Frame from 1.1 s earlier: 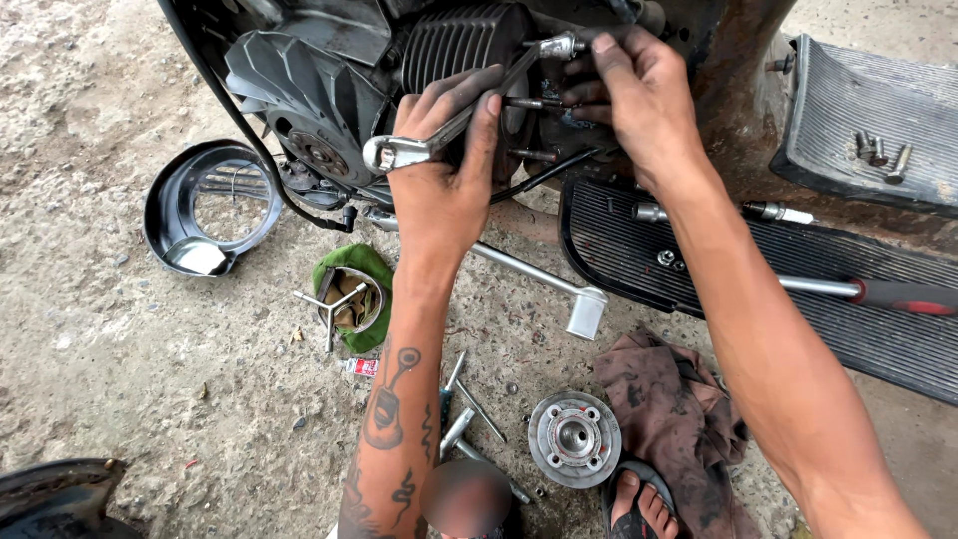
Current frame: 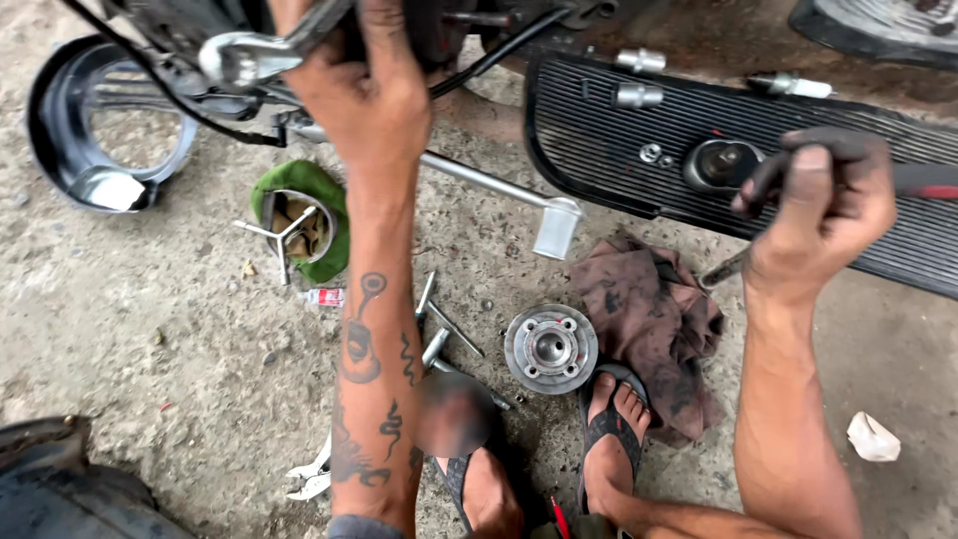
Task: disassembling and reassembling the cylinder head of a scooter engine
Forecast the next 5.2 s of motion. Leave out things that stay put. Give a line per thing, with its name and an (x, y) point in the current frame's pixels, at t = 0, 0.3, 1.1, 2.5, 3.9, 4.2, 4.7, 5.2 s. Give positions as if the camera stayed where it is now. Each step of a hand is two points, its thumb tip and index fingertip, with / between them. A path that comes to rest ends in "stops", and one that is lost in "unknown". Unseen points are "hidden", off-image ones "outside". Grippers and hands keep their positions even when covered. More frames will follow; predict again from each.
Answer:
silver offset ring wrench: (311, 25) (327, 9) outside outside outside outside outside outside
small silver hex nut: (650, 153) (650, 153) (651, 73) outside outside outside outside outside
right hand: (804, 144)/(788, 148) (714, 167)/(726, 133) (649, 84)/(668, 59) outside outside outside outside outside

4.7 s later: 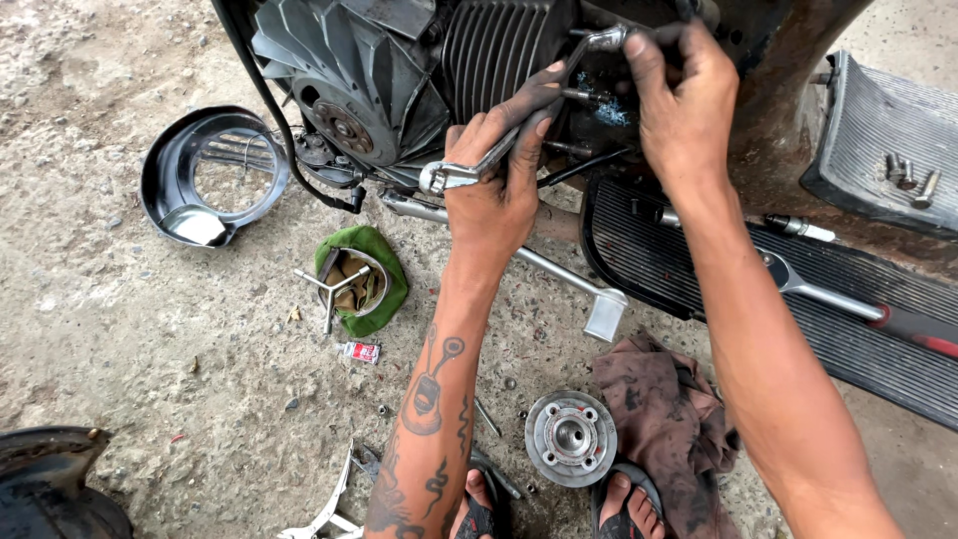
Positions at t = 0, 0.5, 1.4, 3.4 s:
silver offset ring wrench: (524, 120) (527, 120) (533, 125) (507, 146)
left hand: (542, 119)/(558, 91) (542, 119)/(559, 93) (548, 123)/(564, 98) (543, 126)/(544, 116)
right hand: (632, 35)/(637, 52) (651, 5)/(628, 111) (658, 10)/(627, 88) (680, 132)/(692, 128)

